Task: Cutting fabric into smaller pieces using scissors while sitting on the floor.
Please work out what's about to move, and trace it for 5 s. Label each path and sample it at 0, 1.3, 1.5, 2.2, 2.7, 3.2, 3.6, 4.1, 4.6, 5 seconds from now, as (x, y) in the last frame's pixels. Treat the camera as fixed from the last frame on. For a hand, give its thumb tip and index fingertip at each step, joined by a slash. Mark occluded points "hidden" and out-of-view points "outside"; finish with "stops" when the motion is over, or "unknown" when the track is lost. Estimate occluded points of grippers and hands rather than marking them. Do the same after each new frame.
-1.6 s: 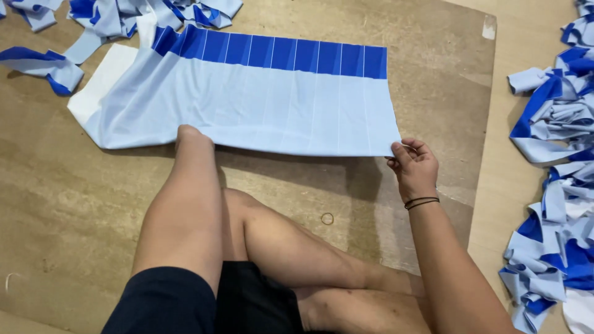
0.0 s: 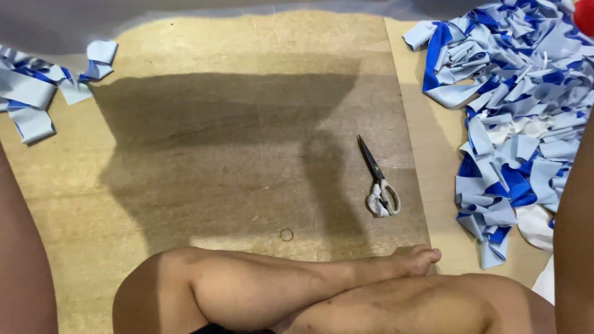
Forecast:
white-handled scissors: (378, 179) (378, 179) (378, 179) (392, 181) (389, 186) (377, 220) (323, 229) (316, 229) (304, 220) (302, 222)
large blue fabric with white end: (251, 7) (215, 79) (216, 78) (212, 147) stops
left hand: (436, 250)/(433, 250) (85, 157)/(88, 163) (90, 156)/(92, 164) (226, 145)/(205, 120) (249, 169)/(235, 138) (245, 179)/(231, 148) (246, 179)/(232, 148) (291, 198)/(282, 160) (292, 200)/(278, 171) (294, 204)/(281, 177)

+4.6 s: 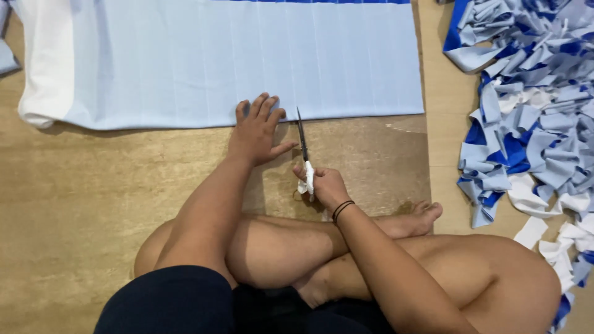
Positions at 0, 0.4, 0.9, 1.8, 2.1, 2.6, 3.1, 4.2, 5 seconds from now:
white-handled scissors: (305, 158) (305, 158) (307, 149) (304, 97) (303, 84) (299, 73) (296, 49) (288, 9) outside
large blue fabric with white end: (227, 56) (227, 56) (227, 56) (199, 29) (194, 26) (191, 34) (190, 30) (147, 35) (141, 39)
left hand: (294, 141)/(279, 110) (295, 144)/(282, 116) (290, 139)/(282, 119) (286, 130)/(284, 107) (286, 132)/(283, 109) (286, 132)/(283, 109) (286, 131)/(282, 110) (281, 133)/(276, 113) (279, 131)/(276, 113)
right hand: (295, 167)/(302, 183) (292, 167)/(303, 184) (290, 158)/(307, 173) (284, 105)/(298, 128) (283, 93)/(300, 118) (279, 79)/(300, 99) (275, 59)/(296, 80) (264, 16)/(287, 35) outside/(279, 9)

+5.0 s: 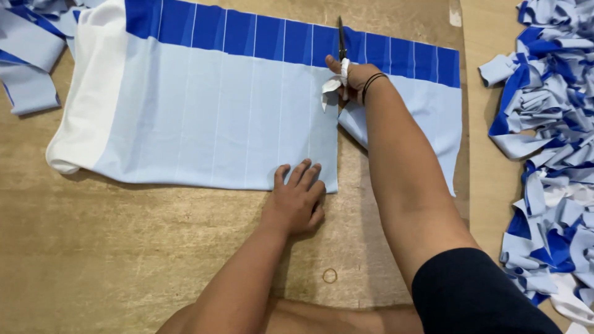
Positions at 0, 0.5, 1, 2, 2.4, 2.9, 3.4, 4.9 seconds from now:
white-handled scissors: (343, 56) (426, 288) (397, 291) outside stops
large blue fabric with white end: (204, 102) (221, 97) (222, 117) (197, 168) stops
small two-tone blue fabric panel: (418, 107) (418, 107) (418, 107) (418, 107) (418, 107) (418, 107) (397, 123) (533, 53)
left hand: (319, 207)/(319, 188) (324, 210)/(323, 190) (316, 198)/(317, 179) (194, 220)/(185, 177) outside/(190, 332) (395, 231)/(359, 204) (326, 161)/(306, 175) (504, 16)/outside
right hand: (324, 60)/(336, 81) (418, 318)/(437, 305) (406, 312)/(406, 309) outside outside (518, 235)/(511, 232) (441, 207)/(452, 215) outside

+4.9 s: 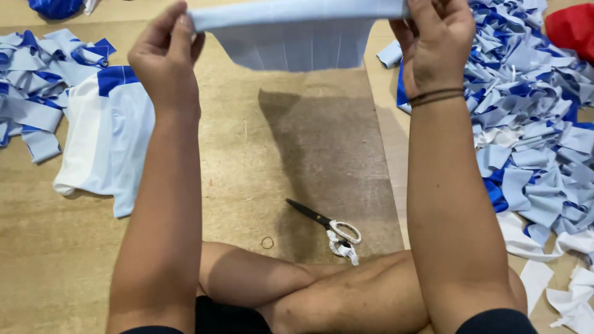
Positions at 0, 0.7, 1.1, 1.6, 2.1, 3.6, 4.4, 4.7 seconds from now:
white-handled scissors: (328, 225) (328, 225) (328, 225) (328, 225) (328, 225) (342, 191) (331, 170) (329, 169)
small two-tone blue fabric panel: (295, 30) (294, 110) (295, 116) (294, 119) (297, 126) stops
left hand: (186, 19)/(189, 14) (244, 166)/(228, 157) (244, 172)/(225, 164) (244, 176)/(225, 168) (273, 168)/(251, 151) (324, 166)/(301, 133) (326, 170)/(303, 133) (326, 171)/(303, 134)
right hand: outside (345, 161)/(349, 158) (348, 165)/(355, 164) (348, 168)/(361, 167) (346, 187)/(368, 193) (352, 233)/(351, 229) (336, 201)/(343, 217) (332, 201)/(341, 216)

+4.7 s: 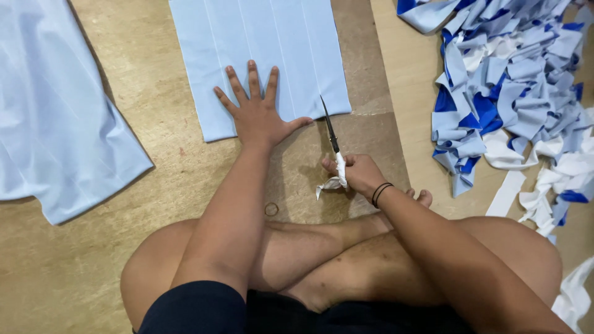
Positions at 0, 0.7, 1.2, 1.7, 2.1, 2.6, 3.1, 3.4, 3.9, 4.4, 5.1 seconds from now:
white-handled scissors: (336, 148) (328, 129) (321, 107) (312, 76) (307, 59) (301, 39) (294, 24) (287, 6) outside outside outside
right hand: (323, 163)/(334, 177) (315, 143)/(329, 155) (307, 122)/(319, 134) (301, 90)/(316, 108) (298, 71)/(310, 90) (294, 55)/(309, 72) (286, 38)/(304, 54) (279, 20)/(300, 41) (277, 5)/(298, 20) outside/(294, 3) outside/(323, 1)

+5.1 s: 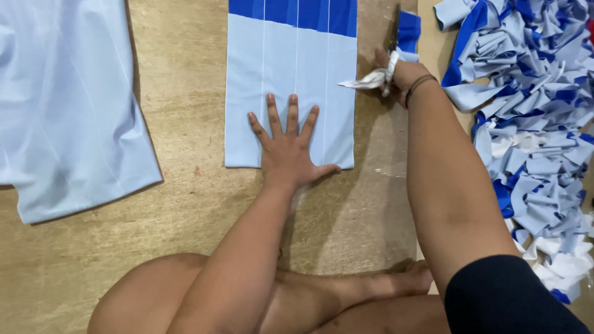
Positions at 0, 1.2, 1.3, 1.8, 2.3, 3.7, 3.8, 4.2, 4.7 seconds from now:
white-handled scissors: (394, 51) (325, 229) (326, 226) (330, 210) (328, 193) (340, 156) (341, 155) (343, 137) (344, 108)
narrow two-tone blue fabric strip: (407, 45) (387, 216) stops
left hand: (338, 171)/(316, 105) (310, 177)/(311, 114) (309, 178)/(311, 114) (305, 179)/(313, 112) (304, 177)/(315, 113) (310, 178)/(326, 118) (309, 186)/(327, 119) (310, 185)/(328, 118) (314, 187)/(324, 119)
right hand: (376, 49)/(380, 66) (310, 248)/(314, 259) (311, 241)/(314, 253) (313, 227)/(318, 238) (310, 208)/(315, 223) (318, 166)/(324, 180) (320, 164)/(326, 178) (322, 145)/(334, 165) (324, 118)/(330, 140)

